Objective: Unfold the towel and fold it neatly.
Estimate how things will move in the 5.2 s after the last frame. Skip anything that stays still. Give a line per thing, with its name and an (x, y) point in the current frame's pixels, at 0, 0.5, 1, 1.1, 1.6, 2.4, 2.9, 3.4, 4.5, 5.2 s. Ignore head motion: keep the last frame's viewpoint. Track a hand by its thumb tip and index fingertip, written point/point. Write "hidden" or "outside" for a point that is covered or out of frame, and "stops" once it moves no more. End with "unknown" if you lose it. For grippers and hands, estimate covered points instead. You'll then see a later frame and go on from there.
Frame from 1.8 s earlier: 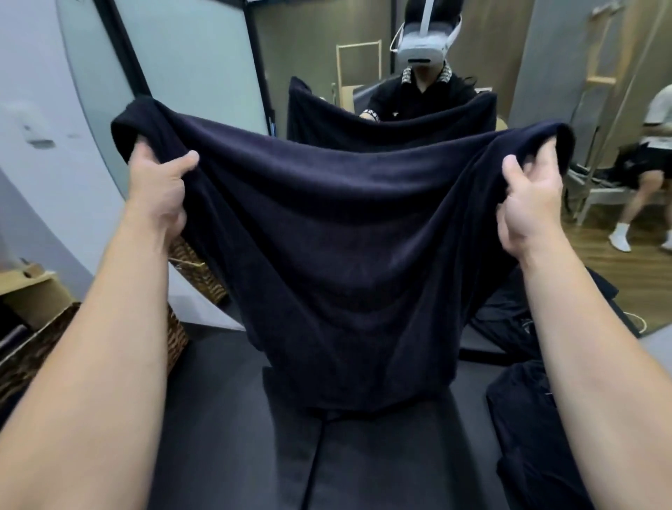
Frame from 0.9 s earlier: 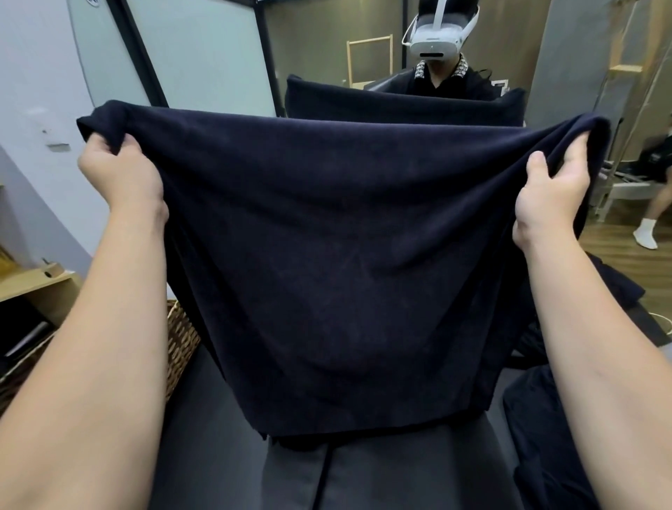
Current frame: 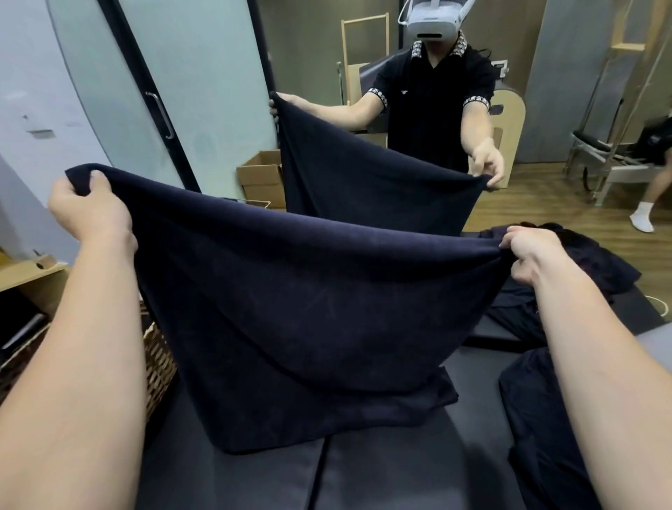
dark navy towel with white logo: (310, 315) (313, 351) (335, 350) (334, 353) (331, 363) (320, 305) (326, 246) (337, 210) (354, 208) outside
left hand: (91, 169)/(93, 179) (191, 192)/(170, 191) (324, 246)/(330, 241) (335, 246)/(337, 241) (340, 253)/(340, 242) (239, 150)/(251, 137) (182, 109)/(188, 93) (172, 78)/(179, 66) (173, 117)/(175, 103) outside
right hand: (500, 251)/(494, 243) (454, 317)/(470, 331) (353, 268)/(352, 268) (347, 258)/(344, 257) (340, 251)/(336, 248) (361, 285)/(366, 285) (434, 137)/(432, 123) (470, 76)/(476, 79) (533, 86)/(550, 96) outside

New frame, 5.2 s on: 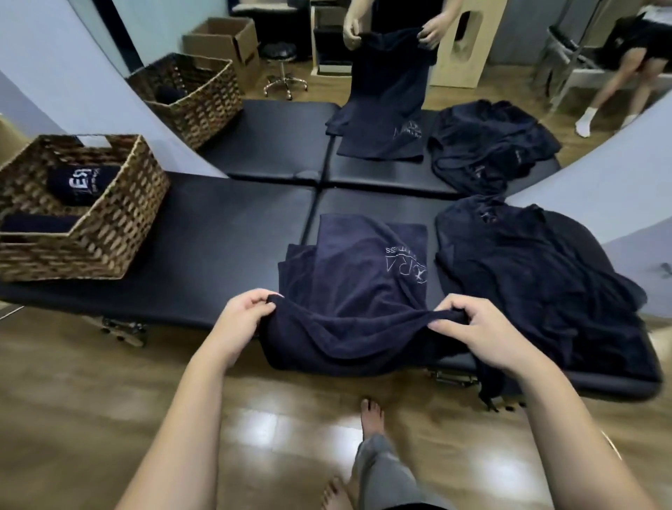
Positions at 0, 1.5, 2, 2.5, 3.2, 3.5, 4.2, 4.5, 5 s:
dark navy towel with white logo: (355, 294) (362, 266) (359, 266) (358, 269) (356, 280) stops
left hand: (270, 310)/(283, 306) (322, 268)/(299, 261) (318, 289)/(296, 293) (304, 296)/(303, 302) (324, 305)/(315, 310) (311, 310)/(305, 314) (334, 346)/(335, 326) (336, 323)/(332, 317) (337, 306)/(329, 314)
right hand: (429, 327)/(438, 328) (396, 265)/(404, 250) (397, 288)/(422, 280) (412, 286)/(414, 293) (394, 301)/(399, 305) (408, 301)/(420, 302) (391, 353)/(388, 328) (386, 330)/(385, 320) (384, 307)/(390, 302)

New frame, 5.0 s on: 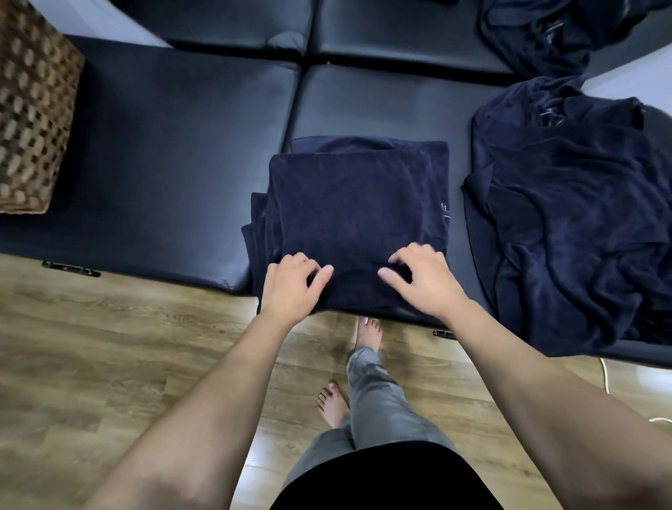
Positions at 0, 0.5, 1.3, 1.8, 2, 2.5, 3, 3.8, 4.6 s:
dark navy towel with white logo: (352, 224) (354, 227) (378, 147) (372, 136) (361, 150) (357, 231) (358, 221) (354, 217) (359, 201)
left hand: (324, 263)/(315, 269) (317, 211)/(286, 219) (329, 99)/(317, 101) (309, 89)/(313, 87) (274, 154)/(291, 149) (259, 342)/(270, 340) (313, 250)/(290, 246) (272, 251)/(279, 259) (281, 115)/(285, 121)
right hand: (387, 265)/(397, 254) (407, 219)/(425, 222) (433, 129)/(436, 130) (425, 117)/(417, 112) (430, 175)/(407, 164) (412, 348)/(378, 352) (370, 301)/(361, 286) (334, 208)/(331, 204) (363, 133)/(362, 127)

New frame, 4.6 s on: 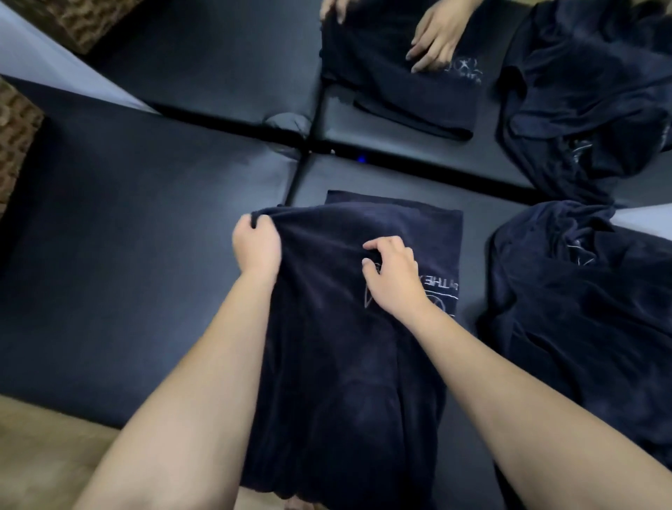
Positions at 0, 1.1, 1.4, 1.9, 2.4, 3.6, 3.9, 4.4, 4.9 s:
dark navy towel with white logo: (355, 342) (344, 325) (344, 325) (340, 339) (326, 333) (329, 347) (332, 348) (327, 329) (331, 333)
left hand: (270, 226)/(274, 233) (290, 223)/(298, 210) (299, 210)/(314, 207) (308, 212)/(303, 213) (264, 174)/(256, 177) (249, 194)/(229, 191) (272, 245)/(229, 252) (251, 202)/(227, 201) (254, 247)/(237, 259)
right hand: (367, 258)/(365, 247) (315, 194)/(309, 204) (329, 190)/(334, 204) (296, 195)/(300, 209) (336, 231)/(377, 227) (406, 215)/(423, 205) (398, 260)/(414, 265) (427, 235)/(445, 243) (433, 268)/(442, 278)

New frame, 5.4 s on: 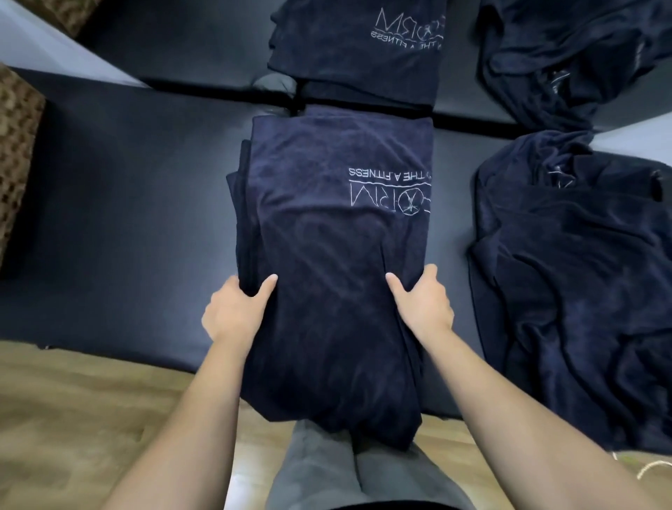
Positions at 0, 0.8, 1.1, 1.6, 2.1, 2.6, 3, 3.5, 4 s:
dark navy towel with white logo: (334, 273) (325, 295) (326, 291) (327, 330) (324, 300) (328, 280) stops
left hand: (274, 279)/(246, 299) (283, 403)/(260, 388) (288, 396)/(270, 378) (259, 449)/(265, 431) (224, 378)/(217, 361) (326, 399)/(318, 335) (303, 396)/(305, 349) (295, 404)/(287, 383) (283, 370)/(287, 353)
right hand: (391, 278)/(419, 285) (389, 417)/(408, 418) (382, 418)/(388, 407) (406, 441)/(410, 427) (415, 395)/(429, 376) (362, 394)/(368, 345) (352, 406)/(364, 343) (369, 395)/(376, 371) (388, 371)/(391, 356)

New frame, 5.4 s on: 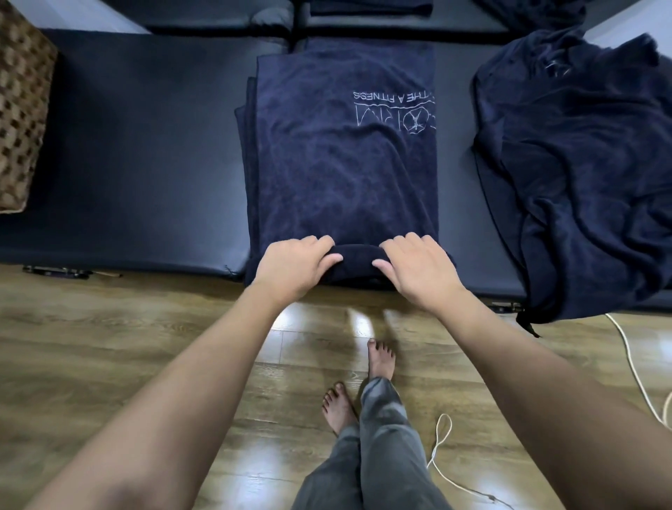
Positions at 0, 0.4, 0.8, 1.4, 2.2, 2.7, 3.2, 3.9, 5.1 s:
dark navy towel with white logo: (344, 168) (345, 168) (344, 163) (342, 152) (341, 130) (342, 125) (343, 123) (343, 104) (344, 84)
left hand: (336, 249)/(318, 249) (341, 255)/(318, 242) (331, 219)/(314, 231) (342, 223)/(308, 217) (332, 160)/(317, 187) (341, 166)/(318, 175) (333, 141)/(319, 159) (331, 113)/(319, 143) (338, 65)/(326, 96)
right hand: (376, 256)/(393, 254) (375, 235)/(392, 227) (373, 249)/(389, 233) (381, 212)/(394, 213) (363, 184)/(380, 181) (362, 150)/(374, 168) (373, 144)/(386, 160) (364, 125)/(380, 141) (363, 88)/(374, 94)

